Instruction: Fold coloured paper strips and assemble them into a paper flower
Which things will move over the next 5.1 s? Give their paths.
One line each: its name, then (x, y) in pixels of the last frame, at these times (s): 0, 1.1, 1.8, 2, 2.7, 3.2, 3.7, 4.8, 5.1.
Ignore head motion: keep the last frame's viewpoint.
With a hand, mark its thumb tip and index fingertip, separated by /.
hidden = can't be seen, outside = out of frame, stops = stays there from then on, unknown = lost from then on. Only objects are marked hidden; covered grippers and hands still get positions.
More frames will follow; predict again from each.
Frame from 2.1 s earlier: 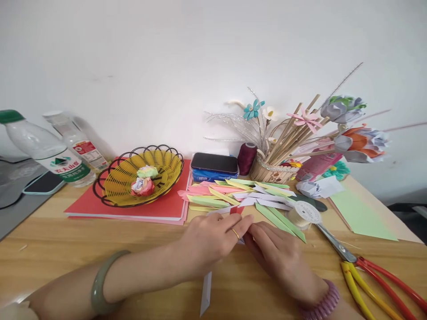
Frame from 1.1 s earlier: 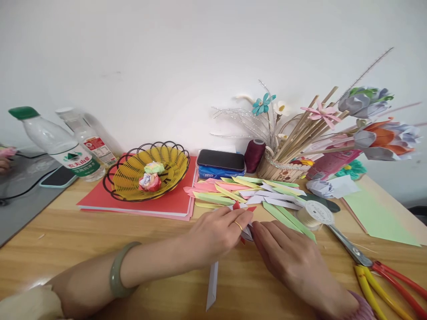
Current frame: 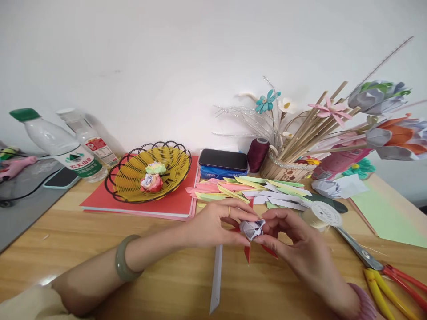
red and white paper flower: (252, 230) (248, 231) (249, 231) (250, 232) (249, 233) (246, 226) (245, 232) (246, 242) (246, 243)
left hand: (252, 249)/(262, 225) (253, 244)/(258, 224) (248, 239)/(253, 228) (250, 243)/(254, 232) (249, 239)/(250, 230) (244, 224)/(245, 219) (244, 226)/(245, 227) (240, 240)/(246, 241) (238, 242)/(246, 240)
right hand: (256, 237)/(261, 221) (262, 237)/(261, 233) (267, 234)/(262, 228) (263, 233)/(262, 230) (263, 243)/(258, 236) (263, 220)/(258, 222) (261, 226)/(257, 221) (257, 238)/(255, 243) (258, 237)/(256, 243)

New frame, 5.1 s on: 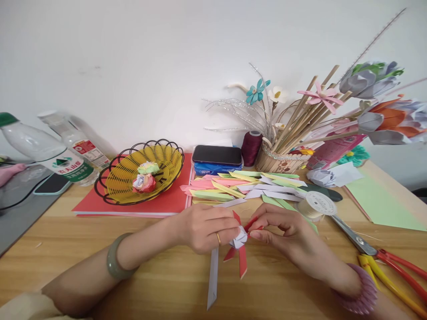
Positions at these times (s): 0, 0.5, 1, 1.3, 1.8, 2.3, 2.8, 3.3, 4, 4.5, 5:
red and white paper flower: (240, 237) (238, 237) (243, 218) (241, 216) (240, 217) (243, 223) (242, 225) (242, 231) (240, 226) (237, 222) (236, 223)
left hand: (231, 237)/(239, 235) (232, 235)/(235, 235) (236, 231)/(243, 188) (246, 235)/(251, 206) (242, 225)/(251, 206) (241, 229)/(255, 213) (237, 228)/(256, 212) (244, 240)/(256, 221) (249, 245)/(256, 218) (251, 243)/(256, 205) (251, 242)/(252, 222)
right hand: (251, 231)/(250, 237) (251, 231)/(250, 238) (261, 216)/(259, 220) (259, 216)/(253, 205) (253, 229)/(248, 212) (258, 225)/(252, 226) (253, 225)/(255, 241) (255, 229)/(258, 247) (260, 227)/(261, 245) (250, 232)/(244, 223) (251, 231)/(246, 226)

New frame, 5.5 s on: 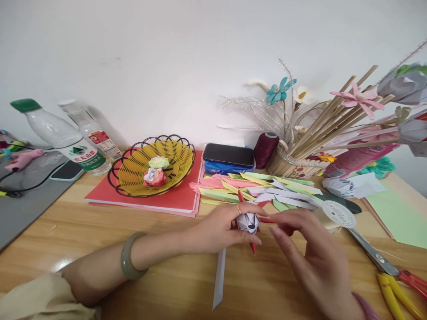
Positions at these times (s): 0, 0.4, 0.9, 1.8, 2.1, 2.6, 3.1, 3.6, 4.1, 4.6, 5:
red and white paper flower: (248, 223) (254, 227) (253, 227) (258, 228) (260, 233) (262, 236) (261, 233) (260, 235) (261, 237) (261, 241) (262, 246)
left hand: (263, 244)/(268, 212) (263, 259)/(252, 180) (257, 226)/(257, 217) (256, 229)/(265, 218) (258, 234)/(262, 231) (259, 237)/(260, 243) (255, 236)/(258, 237) (251, 233)/(254, 243) (256, 244)/(251, 249) (256, 245)/(252, 250) (256, 253)/(253, 255)
right hand: (271, 227)/(268, 218) (267, 217)/(264, 211) (268, 220)/(264, 218) (267, 234)/(260, 223) (271, 240)/(264, 233) (273, 244)/(265, 242) (275, 247)/(265, 246) (279, 252)/(267, 254) (280, 252)/(266, 256) (275, 250)/(266, 250) (268, 248)/(268, 241)

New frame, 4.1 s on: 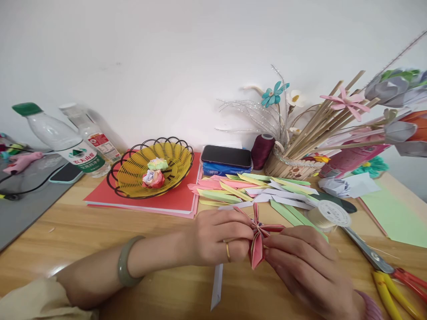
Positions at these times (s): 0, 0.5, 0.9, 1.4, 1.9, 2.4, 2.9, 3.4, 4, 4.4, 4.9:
red and white paper flower: (257, 236) (256, 240) (258, 244) (256, 245) (257, 247) (256, 251) (255, 254) (254, 250) (256, 254) (255, 257) (250, 249)
left hand: (252, 242)/(247, 248) (252, 243)/(248, 249) (252, 252)/(249, 253) (250, 252)/(247, 254) (250, 244)/(248, 251) (251, 244)/(252, 252) (250, 242)/(252, 253) (256, 241)/(253, 241) (260, 245)/(254, 243) (261, 248)/(252, 239) (257, 237)/(246, 230)
right hand: (275, 250)/(262, 254) (270, 247)/(262, 248) (264, 246)/(263, 240) (264, 249)/(260, 243) (262, 249)/(261, 246) (261, 250)/(259, 251) (261, 250)/(259, 259) (256, 244)/(263, 248) (258, 245)/(266, 247) (259, 246)/(264, 249) (257, 236)/(262, 243)

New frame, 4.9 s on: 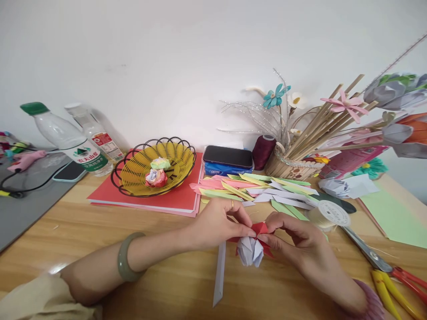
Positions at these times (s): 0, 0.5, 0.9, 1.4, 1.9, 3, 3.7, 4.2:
red and white paper flower: (252, 246) (252, 246) (252, 245) (251, 245) (251, 242) (251, 241) (250, 242) (252, 222)
left hand: (259, 235)/(248, 228) (257, 236)/(251, 226) (256, 235)/(249, 228) (251, 232)/(248, 227) (250, 228)/(247, 226) (249, 229)/(249, 227) (243, 230)/(247, 231) (238, 216)/(242, 222)
right hand: (259, 234)/(263, 241) (258, 233)/(261, 238) (256, 232)/(262, 239) (256, 232)/(263, 239) (257, 229)/(260, 236) (257, 228)/(255, 234) (257, 232)/(256, 237) (265, 235)/(262, 232)

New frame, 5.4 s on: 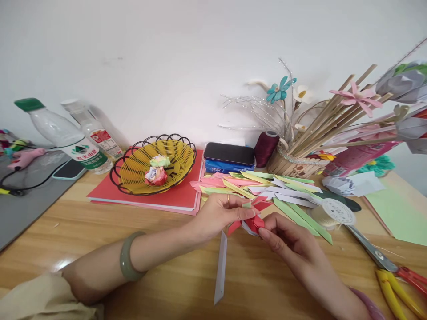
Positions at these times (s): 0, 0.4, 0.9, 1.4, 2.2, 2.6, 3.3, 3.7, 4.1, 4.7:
red and white paper flower: (252, 221) (249, 221) (251, 221) (249, 220) (253, 232) (257, 229) (264, 232) (264, 228) (264, 228) (265, 232)
left hand: (258, 212)/(258, 216) (255, 205)/(254, 213) (253, 203)/(251, 208) (249, 198)/(251, 206) (255, 220)/(257, 214) (257, 224)/(266, 218) (256, 236)/(269, 231) (253, 234)/(267, 229) (252, 234)/(272, 231) (255, 239)/(263, 236)
right hand: (260, 229)/(265, 243) (255, 229)/(261, 243) (264, 230)/(267, 243) (282, 219)/(281, 225) (262, 220)/(259, 219) (266, 226)/(263, 213) (279, 239)/(264, 232) (279, 240)/(263, 232) (279, 242)/(264, 237) (276, 244)/(267, 241)

